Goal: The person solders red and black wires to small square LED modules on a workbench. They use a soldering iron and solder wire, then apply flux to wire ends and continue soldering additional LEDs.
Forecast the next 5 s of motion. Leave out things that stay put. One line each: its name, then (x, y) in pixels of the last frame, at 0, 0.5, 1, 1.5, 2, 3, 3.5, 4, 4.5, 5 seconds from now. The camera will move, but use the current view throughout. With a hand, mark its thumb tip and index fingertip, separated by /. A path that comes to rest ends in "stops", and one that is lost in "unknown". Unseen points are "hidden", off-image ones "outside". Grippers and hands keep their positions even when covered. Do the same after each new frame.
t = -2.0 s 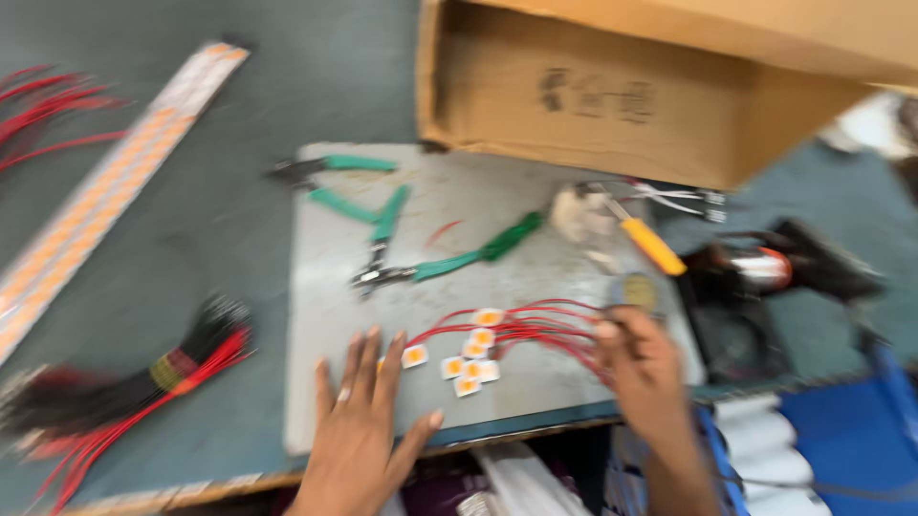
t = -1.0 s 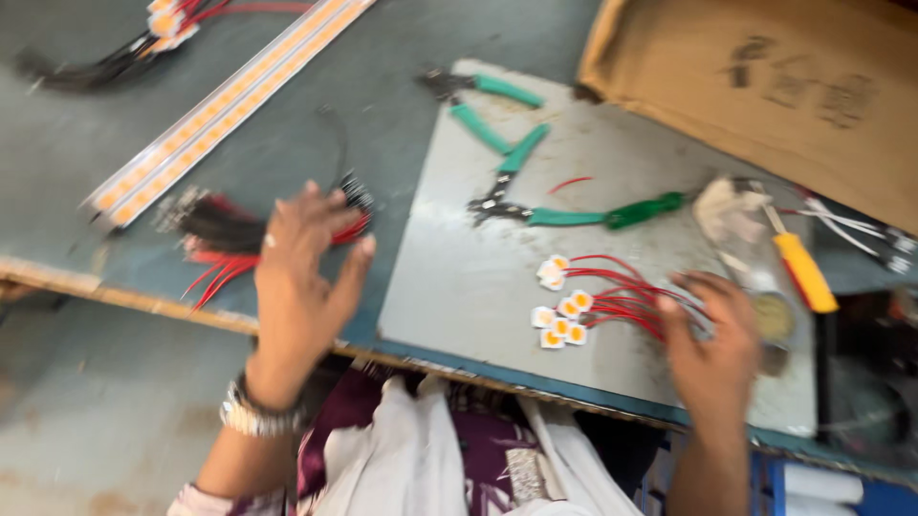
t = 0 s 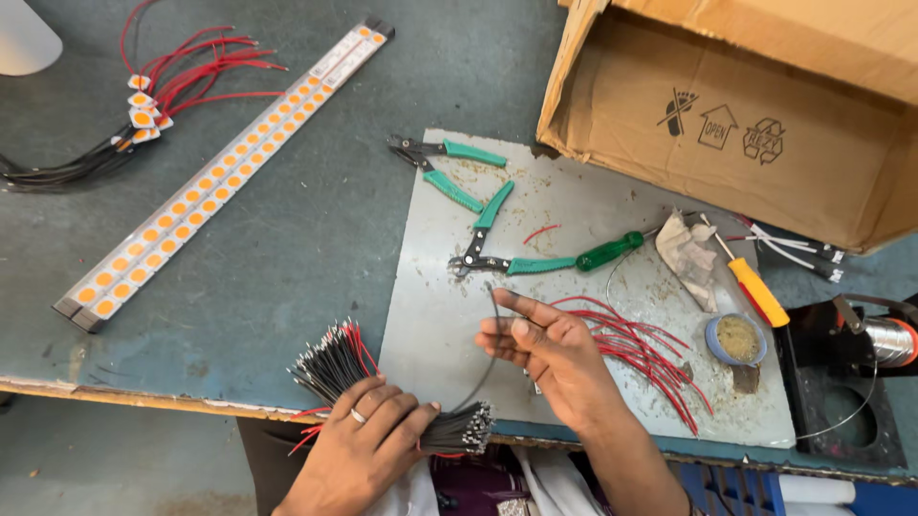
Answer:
banded bundle of red and black wires: (384, 409) (387, 411) (365, 451) (380, 438) (387, 438) (397, 439) (410, 432) (382, 443) (393, 486) (385, 468)
single black wire: (493, 351) (514, 384) hidden hidden hidden hidden hidden hidden hidden hidden
small bunch of black wires: hidden hidden hidden hidden hidden hidden hidden (421, 382) (453, 399) (433, 384)
left hand: (417, 449)/(432, 403) (410, 437)/(437, 402) (350, 444)/(353, 380) (348, 414)/(389, 385) (376, 414)/(384, 378) (417, 431)/(398, 391) (429, 440)/(405, 393) (408, 439)/(379, 381) (400, 503)/(391, 441) (408, 485)/(384, 431)
right hand: (521, 326)/(499, 301) (592, 318)/(584, 315) (487, 360)/(485, 340) (385, 378)/(382, 358) (387, 373)/(385, 381) (432, 377)/(420, 378) (437, 381)/(412, 381) (428, 374)/(409, 382) (494, 334)/(480, 355) (483, 316)/(458, 337)

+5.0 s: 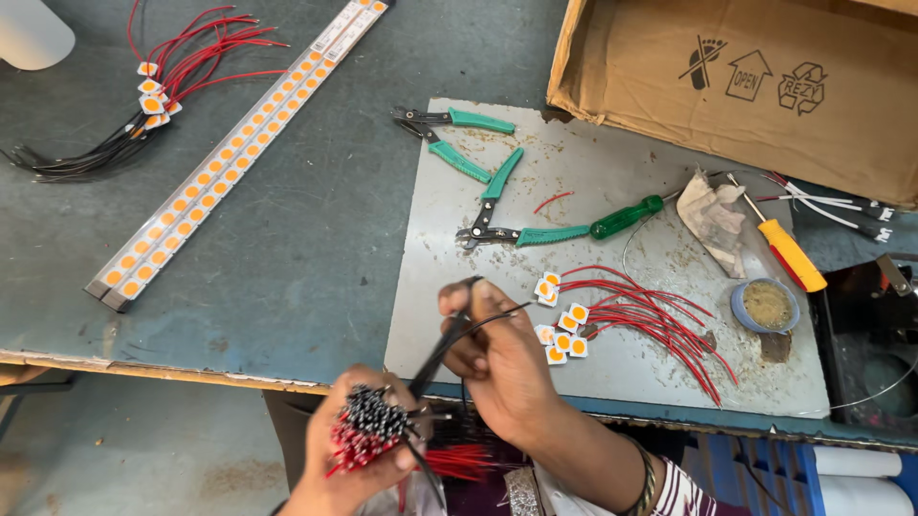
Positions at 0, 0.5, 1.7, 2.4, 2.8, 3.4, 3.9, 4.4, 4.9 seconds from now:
banded bundle of red and black wires: (394, 437) (343, 323) (227, 266) stops
small bunch of black wires: (438, 355) (407, 273) (451, 315) (367, 322) (421, 329) (510, 337) (521, 337) (504, 351) (507, 347)
left hand: (416, 453)/(392, 401) (370, 370)/(386, 334) (454, 335)/(456, 318) (361, 342)/(390, 332) (411, 348)/(415, 331) (501, 357)/(505, 360) (513, 358)/(517, 347) (506, 362)/(513, 364) (506, 362)/(510, 373)
right hand: (487, 287)/(462, 309) (457, 218)/(440, 240) (454, 301)/(447, 313) (444, 206)/(401, 186) (478, 322)/(435, 280) (513, 348)/(516, 291) (526, 341)/(524, 297) (526, 357)/(518, 304) (519, 350)/(504, 340)

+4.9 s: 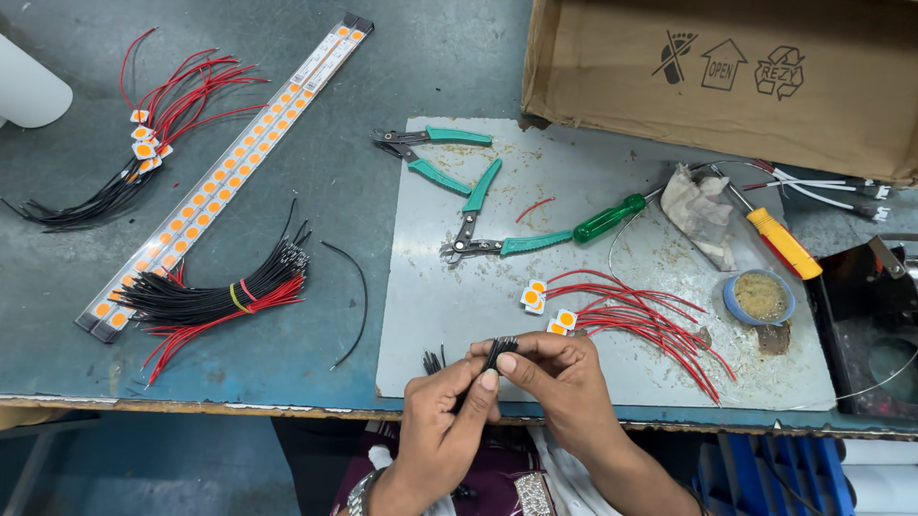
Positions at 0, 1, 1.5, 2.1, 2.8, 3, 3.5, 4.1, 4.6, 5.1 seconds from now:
small bunch of black wires: (492, 360) (486, 355) (478, 350) (475, 346) (487, 348) (490, 363) (359, 335) (388, 393) (521, 447) (539, 458)
small blue flux cup: (759, 298) (759, 298) (759, 298) (759, 298) (759, 298) (759, 298) (759, 298) (825, 328) (717, 415) (597, 434)
left hand: (489, 376)/(497, 385) (481, 376)/(471, 378) (470, 368)/(472, 358) (467, 370)/(455, 347) (486, 366)/(480, 369) (489, 378)/(489, 374) (372, 344)/(373, 344) (394, 399)/(396, 390) (501, 452)/(483, 467) (533, 465)/(494, 485)
right hand: (505, 362)/(490, 352) (490, 354)/(468, 349) (481, 358)/(458, 352) (476, 357)/(454, 354) (498, 338)/(477, 325) (501, 350)/(492, 317) (755, 325)/(887, 290) (769, 353)/outside (673, 436)/(860, 419) (581, 461)/(687, 413)

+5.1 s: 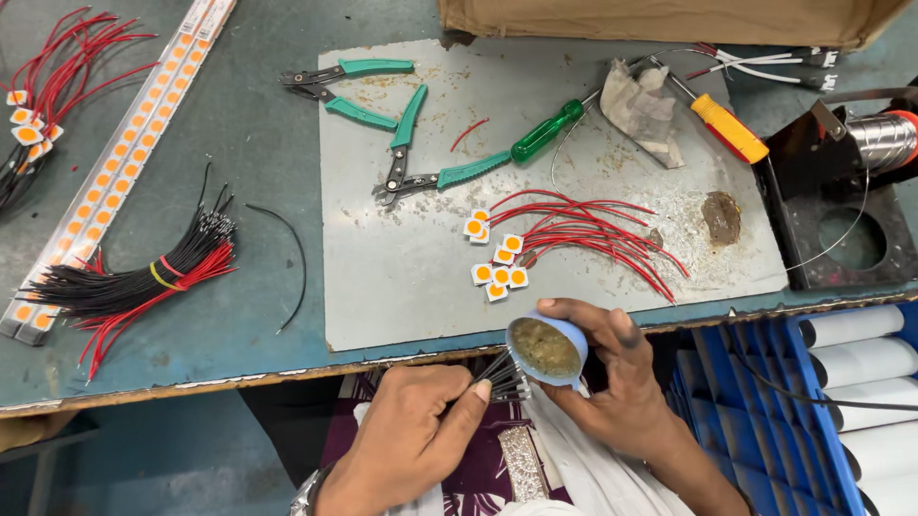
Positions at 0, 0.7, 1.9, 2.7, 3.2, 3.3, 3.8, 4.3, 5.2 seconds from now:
small bunch of black wires: (491, 381) (515, 369) (517, 350) (512, 345) (505, 351) (504, 351) (500, 352) (502, 348) (505, 344)
small blue flux cup: (546, 348) (559, 351) (563, 332) (574, 341) (569, 337) (568, 337) (562, 345) (557, 347) (574, 332)
left hand: (483, 388)/(450, 414) (515, 372)/(485, 398) (514, 353)/(483, 381) (509, 348)/(476, 375) (501, 356)/(474, 373) (500, 357)/(478, 371) (503, 358)/(479, 363) (507, 353)/(472, 363) (507, 350)/(478, 358)
right hand: (539, 378)/(622, 308) (547, 381)/(634, 315) (550, 369)/(636, 295) (557, 374)/(640, 309) (557, 373)/(642, 303) (556, 372)/(643, 301) (548, 380)/(635, 306) (544, 383)/(625, 309) (558, 368)/(647, 291)

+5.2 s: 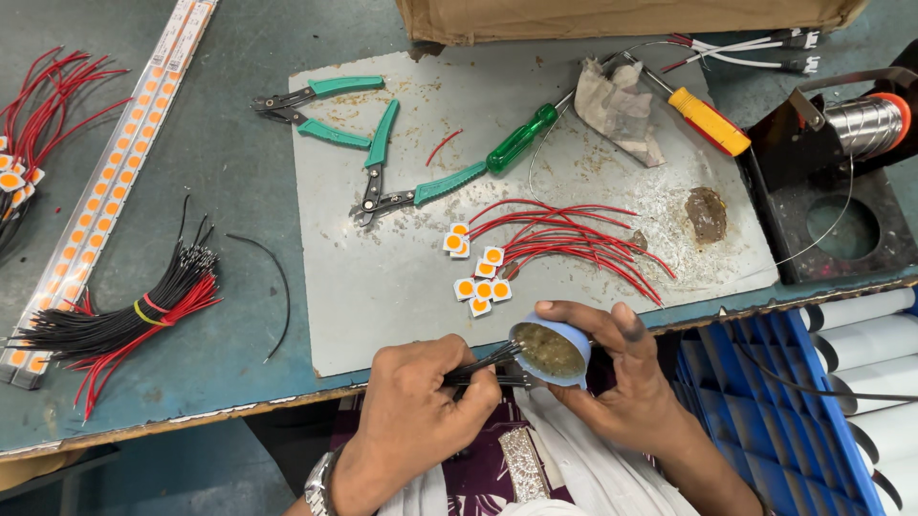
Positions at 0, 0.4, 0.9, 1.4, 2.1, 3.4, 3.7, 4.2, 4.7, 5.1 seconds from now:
small bunch of black wires: (485, 364) (478, 364) (480, 364) (481, 362) (464, 350) (479, 347) (479, 345) (467, 350) (475, 349) (475, 351)
small blue flux cup: (549, 351) (543, 353) (537, 363) (543, 351) (542, 351) (546, 347) (553, 345) (535, 357) (529, 362) (541, 351)
left hand: (487, 371)/(459, 380) (479, 372)/(453, 382) (478, 370)/(455, 383) (477, 371)/(453, 384) (471, 353)/(452, 371) (487, 351)/(471, 357) (480, 355)/(466, 359) (468, 359)/(452, 364) (483, 358)/(455, 365) (477, 359)/(454, 368)
right hand: (544, 381)/(620, 306) (538, 384)/(615, 307) (536, 392)/(611, 315) (536, 383)/(612, 302) (537, 382)/(613, 302) (540, 380)/(624, 295) (545, 376)/(631, 292) (534, 390)/(611, 303) (530, 393)/(602, 304) (537, 385)/(616, 297)

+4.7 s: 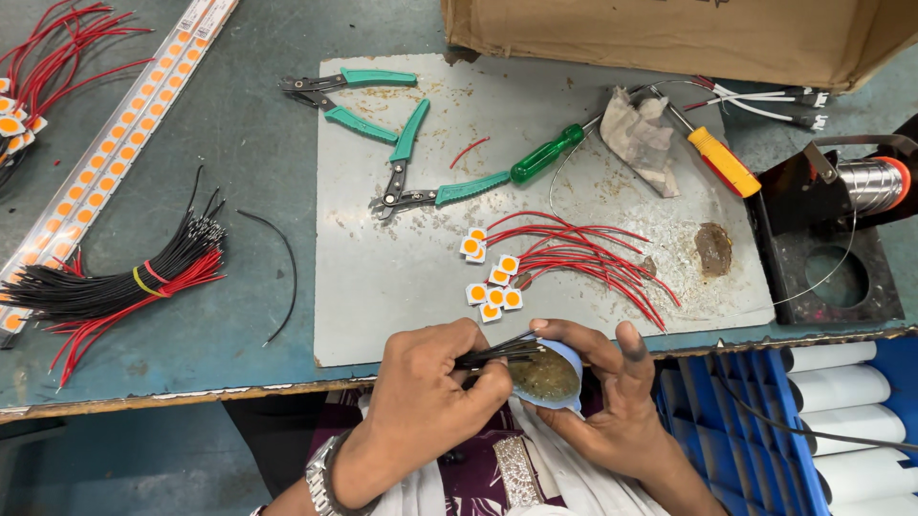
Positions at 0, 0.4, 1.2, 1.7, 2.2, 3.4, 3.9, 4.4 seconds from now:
small bunch of black wires: (492, 354) (492, 356) (487, 357) (491, 361) (499, 361) (501, 353) (502, 351) (357, 312)
small blue flux cup: (542, 373) (554, 363) (552, 364) (544, 371) (538, 373) (546, 363) (542, 357) (629, 294)
left hand: (500, 363)/(470, 368) (494, 365)/(469, 371) (493, 369)/(472, 376) (496, 372)/(463, 380) (508, 369)/(472, 376) (510, 361)/(482, 358) (510, 362)/(483, 356) (373, 313)/(366, 310)
right hand: (535, 404)/(626, 323) (542, 396)/(639, 317) (540, 396)/(635, 318) (533, 402)/(625, 323) (528, 405)/(616, 327) (535, 394)/(627, 314) (532, 392)/(622, 304) (598, 331)/(728, 254)

